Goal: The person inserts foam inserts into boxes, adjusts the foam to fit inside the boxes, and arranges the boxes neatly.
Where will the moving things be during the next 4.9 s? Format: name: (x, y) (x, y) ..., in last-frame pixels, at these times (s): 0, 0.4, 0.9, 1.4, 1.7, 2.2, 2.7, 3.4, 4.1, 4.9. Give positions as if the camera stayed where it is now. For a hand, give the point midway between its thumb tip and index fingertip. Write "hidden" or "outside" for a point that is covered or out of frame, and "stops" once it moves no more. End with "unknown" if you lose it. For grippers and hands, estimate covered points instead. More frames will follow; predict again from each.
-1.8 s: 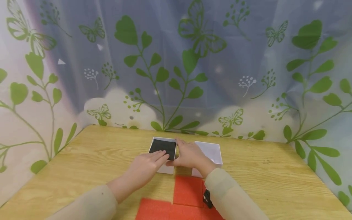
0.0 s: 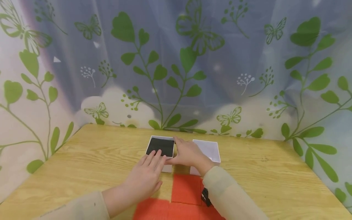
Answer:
left hand: (164, 166) (163, 166) (163, 166) (163, 166) (164, 164) (169, 159) (167, 157) (154, 155) (150, 154) (151, 153)

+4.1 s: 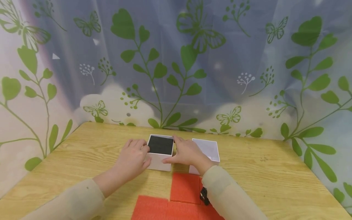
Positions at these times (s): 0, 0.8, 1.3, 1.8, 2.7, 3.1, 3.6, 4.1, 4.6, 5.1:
left hand: (150, 152) (150, 152) (169, 155) (158, 144) (158, 142) (158, 142) (184, 143) (194, 148) unknown
right hand: (168, 145) (168, 145) (169, 145) (169, 145) (168, 145) (169, 136) (193, 136) (206, 143) (204, 144) (210, 152)

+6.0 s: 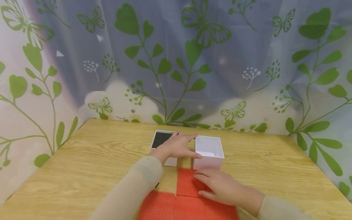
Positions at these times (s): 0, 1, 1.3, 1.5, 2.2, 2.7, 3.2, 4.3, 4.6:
red foam square: (191, 183) (191, 185) (191, 185) (189, 185) (188, 186) (193, 185) (199, 183) (208, 169) (210, 159)
right hand: (196, 180) (193, 186) (189, 183) (188, 183) (187, 180) (191, 180) (197, 179) (206, 167) (208, 157)

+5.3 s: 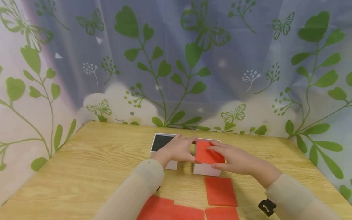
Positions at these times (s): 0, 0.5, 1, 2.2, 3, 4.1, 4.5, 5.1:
right hand: (207, 154) (208, 155) (214, 150) (213, 150) (201, 164) (221, 161) (220, 162) (216, 141)

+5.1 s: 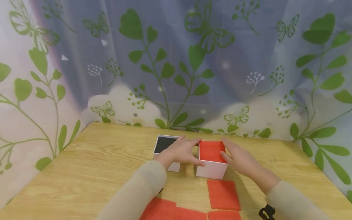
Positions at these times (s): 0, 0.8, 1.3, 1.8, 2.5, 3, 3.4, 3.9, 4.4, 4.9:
right hand: (219, 143) (222, 136) (223, 136) (218, 140) (202, 155) (204, 157) stops

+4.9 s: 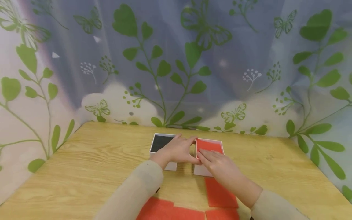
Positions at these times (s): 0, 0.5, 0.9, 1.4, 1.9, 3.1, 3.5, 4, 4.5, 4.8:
right hand: (202, 156) (202, 156) (202, 157) (199, 148) (200, 155) (222, 159) (215, 157) (198, 160) (193, 154) (193, 154)

